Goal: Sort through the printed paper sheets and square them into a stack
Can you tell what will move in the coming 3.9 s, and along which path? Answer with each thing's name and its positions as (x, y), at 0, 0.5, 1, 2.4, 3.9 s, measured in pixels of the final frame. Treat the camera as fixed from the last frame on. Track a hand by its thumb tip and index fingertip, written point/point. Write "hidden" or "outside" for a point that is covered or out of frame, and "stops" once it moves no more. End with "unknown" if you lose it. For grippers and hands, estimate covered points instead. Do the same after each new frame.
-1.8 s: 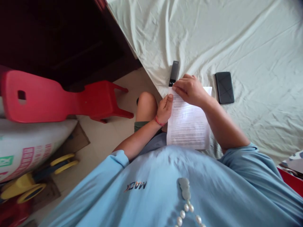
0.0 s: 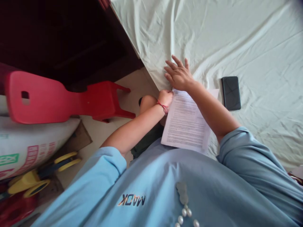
stack of printed paper sheets: (188, 120) (189, 120) (190, 119) (189, 118) (194, 118)
left hand: (173, 94)/(174, 96) (172, 96)/(171, 99) (171, 94)/(171, 99) (173, 95)/(172, 99) (176, 121)/(171, 127)
right hand: (165, 73)/(163, 69) (198, 60)/(204, 43) (221, 95)/(237, 88) (210, 110)/(215, 100) (212, 114)/(215, 120)

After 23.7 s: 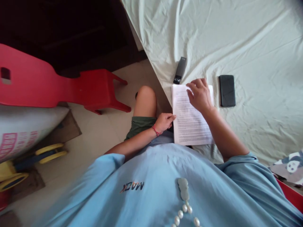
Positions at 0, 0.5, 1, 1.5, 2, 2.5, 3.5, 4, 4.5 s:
left hand: (178, 115)/(173, 123) (177, 116)/(172, 123) (174, 110)/(170, 117) (176, 111)/(171, 119) (178, 110)/(175, 117) (179, 90)/(185, 94) (175, 90)/(180, 95) (175, 91)/(176, 96) unknown
right hand: (187, 91)/(183, 89) (183, 90)/(181, 85) (183, 89)/(181, 89) (181, 88)/(178, 89) (184, 84)/(181, 88) (182, 82)/(180, 85) (181, 82)/(179, 85) (184, 82)/(185, 86) (186, 75)/(185, 79)

